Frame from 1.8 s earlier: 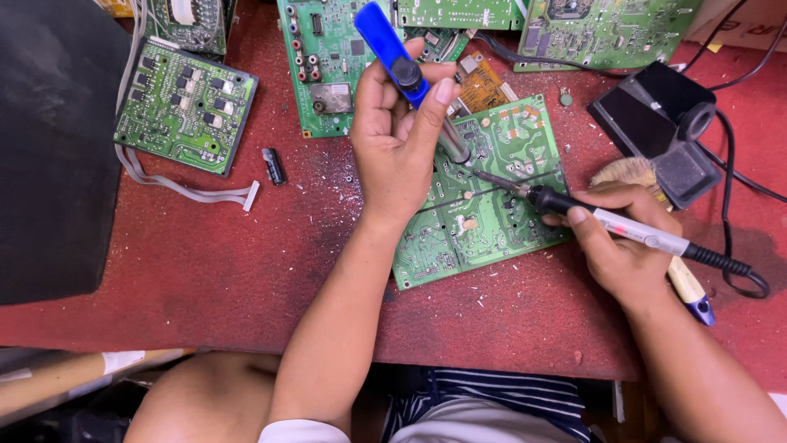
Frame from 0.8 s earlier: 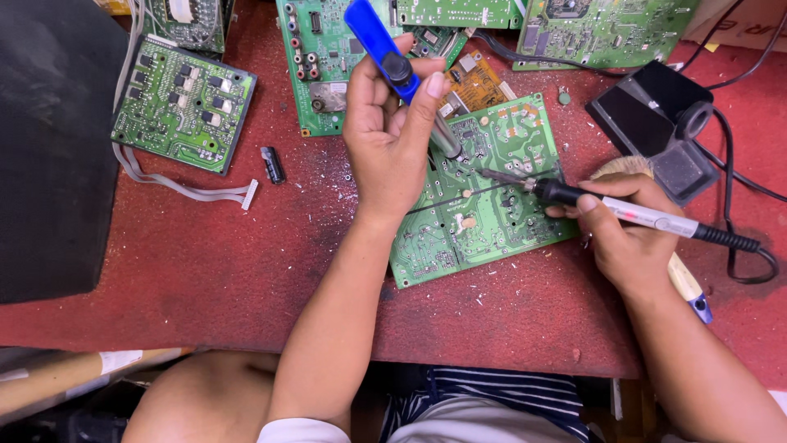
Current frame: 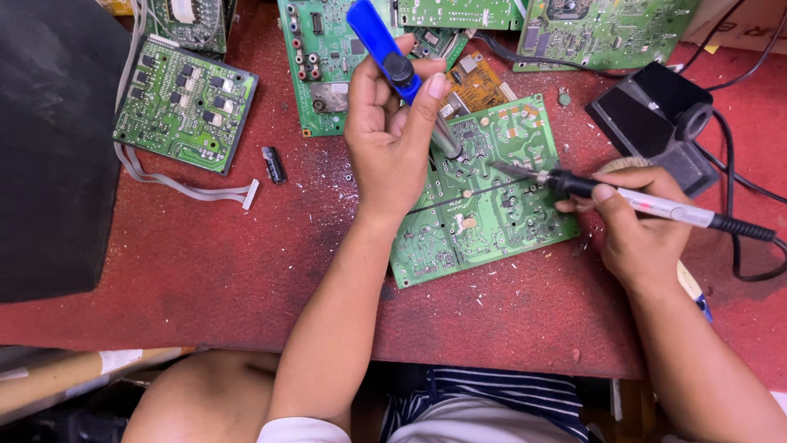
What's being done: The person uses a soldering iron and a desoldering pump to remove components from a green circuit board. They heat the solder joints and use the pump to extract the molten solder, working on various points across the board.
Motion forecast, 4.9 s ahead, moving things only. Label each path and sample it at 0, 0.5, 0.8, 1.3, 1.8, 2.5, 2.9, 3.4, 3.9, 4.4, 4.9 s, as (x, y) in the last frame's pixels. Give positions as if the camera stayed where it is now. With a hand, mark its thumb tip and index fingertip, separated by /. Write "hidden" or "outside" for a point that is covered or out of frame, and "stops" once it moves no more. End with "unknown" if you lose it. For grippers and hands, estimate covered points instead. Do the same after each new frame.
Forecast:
blue and silver desoldering pump: (407, 84) (408, 83) (407, 85) (406, 84) (407, 85) (408, 85) (406, 85) (401, 84) (387, 81) (390, 84) (388, 202)
soldering iron: (621, 197) (616, 200) (617, 197) (607, 201) (632, 186) (652, 177) (675, 173) (680, 172) (655, 183) (634, 201) (625, 201)
left hand: (438, 84)/(407, 47) (438, 84)/(407, 45) (438, 84)/(407, 47) (437, 83)/(408, 46) (440, 84)/(407, 47) (437, 83)/(408, 49) (435, 83)/(406, 49) (428, 80)/(401, 45) (403, 71)/(383, 40) (403, 70)/(384, 39) (393, 200)/(369, 166)
right hand: (600, 186)/(607, 190) (590, 189)/(596, 186) (592, 188)/(598, 185) (583, 193)/(586, 189) (606, 174)/(613, 173) (626, 163)/(631, 168) (650, 163)/(655, 166) (657, 164)/(659, 168) (625, 175)/(626, 180) (603, 198)/(603, 200) (594, 196)/(596, 200)

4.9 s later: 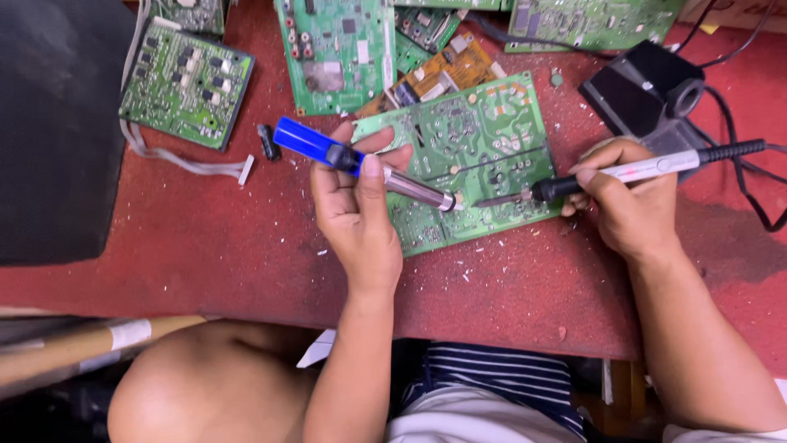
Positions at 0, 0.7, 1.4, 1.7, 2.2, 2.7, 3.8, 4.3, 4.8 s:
blue and silver desoldering pump: (366, 167) (369, 179) (344, 187) (367, 182) (373, 185) stops
soldering iron: (610, 176) (607, 177) (592, 227) (607, 217) (605, 217) (609, 206) (603, 220) (590, 247) (578, 269)
left hand: (370, 164)/(349, 133) (374, 177)/(351, 150) (343, 182)/(316, 163) (377, 179)/(352, 157) (389, 184)/(361, 160) (388, 184)/(362, 161) (393, 183)/(364, 159) (398, 183)/(369, 160) (400, 184)/(370, 164)
right hand: (580, 172)/(582, 176) (576, 173)/(580, 177) (553, 211)/(590, 246) (576, 199)/(588, 206) (575, 199)/(588, 209) (579, 182)/(589, 210) (565, 200)/(581, 206) (542, 223)/(570, 231) (533, 247)/(564, 248)

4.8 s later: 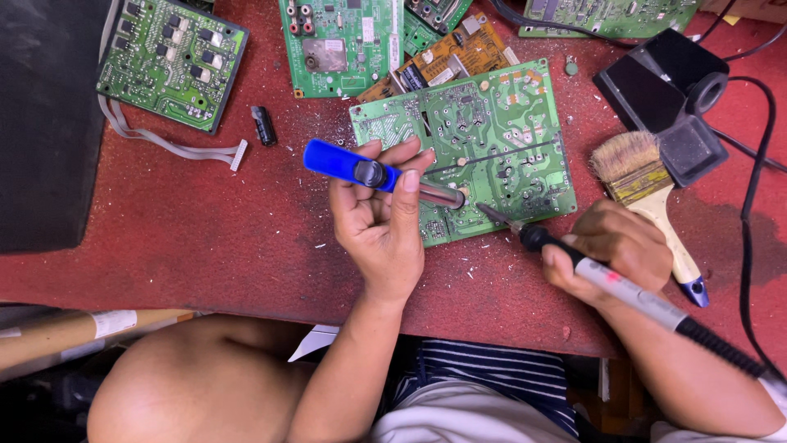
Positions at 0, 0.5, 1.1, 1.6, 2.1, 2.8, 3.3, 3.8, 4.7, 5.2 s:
blue and silver desoldering pump: (387, 177) (392, 179) (420, 187) (302, 190) (278, 209) (376, 178) (397, 184) stops
soldering iron: (594, 272) (596, 265) (669, 210) (657, 202) (656, 195) (658, 177) (650, 179) (646, 181) (647, 190) (647, 189)
left hand: (410, 177)/(378, 154) (416, 179)/(384, 154) (452, 188)/(423, 157) (263, 191)/(289, 151) (218, 196)/(238, 134) (371, 173)/(351, 137) (415, 179)/(393, 164) (423, 181)/(400, 167) (422, 182)/(395, 163) (422, 184)/(394, 165)
right hand: (547, 248)/(578, 249) (548, 238)/(579, 244) (642, 175)/(666, 204) (631, 176)/(646, 201) (628, 170)/(644, 198) (631, 152)/(643, 182) (620, 155)/(633, 184) (610, 159)/(625, 183) (615, 166)/(630, 194) (615, 164)/(632, 194)

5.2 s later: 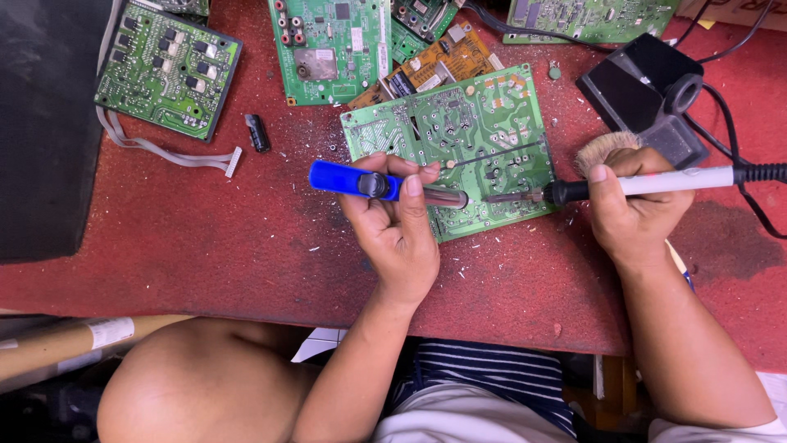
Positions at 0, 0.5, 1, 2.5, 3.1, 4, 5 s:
blue and silver desoldering pump: (390, 187) (389, 187) (389, 189) (397, 193) (404, 191) (348, 174) (344, 185)
soldering iron: (628, 186) (628, 186) (630, 186) (601, 251) (616, 219) (657, 178) (637, 173)
left hand: (410, 184)/(382, 166) (411, 185)/(383, 167) (411, 185)/(383, 167) (423, 190)/(392, 170) (428, 190)/(399, 167) (344, 168)/(320, 135) (303, 171)/(305, 131)
right hand: (597, 163)/(615, 192) (597, 163)/(615, 193) (598, 163)/(617, 191) (563, 218)/(581, 235) (578, 191)/(599, 213) (631, 151)/(639, 178) (606, 151)/(617, 181)

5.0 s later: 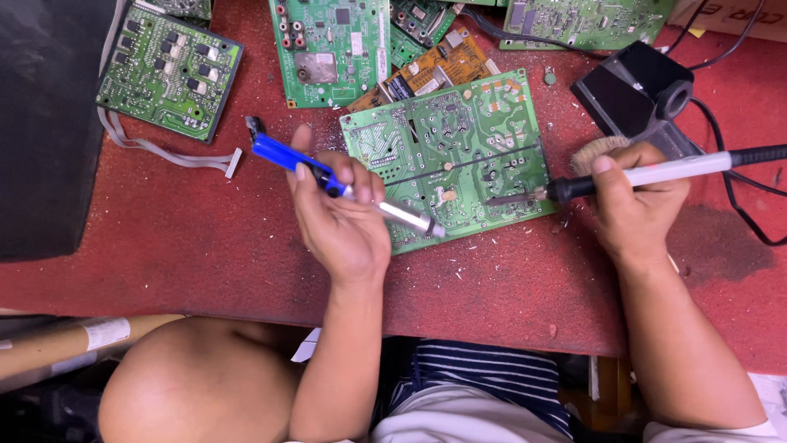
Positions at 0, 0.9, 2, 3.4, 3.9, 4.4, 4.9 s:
blue and silver desoldering pump: (344, 187) (365, 181) (371, 188) (390, 190) (389, 188) (394, 186) (476, 203)
soldering iron: (631, 177) (618, 181) (602, 215) (593, 237) (588, 253) (604, 214) (664, 184)
left hand: (304, 173)/(306, 133) (350, 183)/(348, 146) (371, 190)/(351, 151) (399, 191)/(374, 156) (397, 191)/(372, 155) (403, 188)/(375, 151) (493, 214)/(479, 169)
right hand: (600, 156)/(612, 185) (586, 159)/(596, 184) (557, 201)/(582, 207) (550, 220)/(562, 214) (551, 233)/(552, 226) (572, 197)/(576, 204) (641, 162)/(641, 176)

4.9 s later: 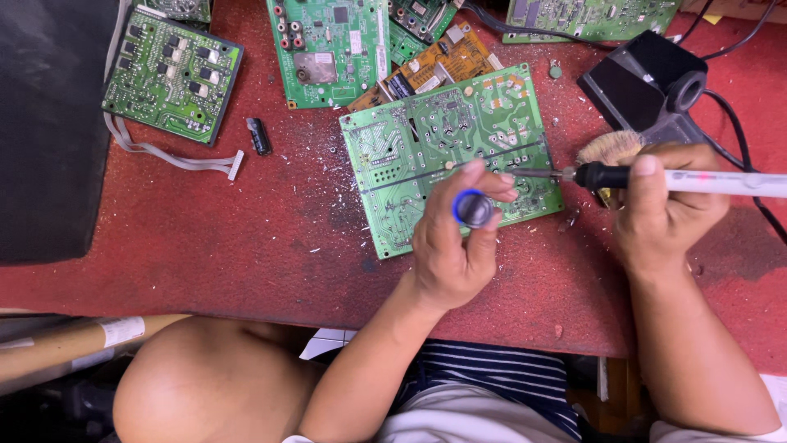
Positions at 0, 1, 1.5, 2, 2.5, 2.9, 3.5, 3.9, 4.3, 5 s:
blue and silver desoldering pump: (475, 204) (201, 236) (297, 51) (285, 59) (323, 62) (350, 65) stops
soldering iron: (674, 180) (685, 160) (677, 136) (615, 144) (589, 162) (599, 162) (592, 162) (591, 161) (592, 170) (579, 192)
left hand: (492, 215)/(476, 169) (154, 234)/(64, 207) (287, 34)/outside (266, 47)/(223, 15) (331, 49)/(291, 10) (361, 59)/(336, 16) (359, 59)/(336, 20) (357, 60)/(336, 20) (361, 60)/(340, 20) (364, 62)/(341, 20)
right hand: (649, 157)/(650, 172) (668, 137)/(658, 161) (657, 113)/(648, 116) (600, 145)/(590, 127) (570, 165)/(571, 151) (583, 158)/(583, 151) (574, 158)/(572, 149) (575, 156)/(571, 149) (569, 165)/(571, 156) (554, 188)/(559, 174)

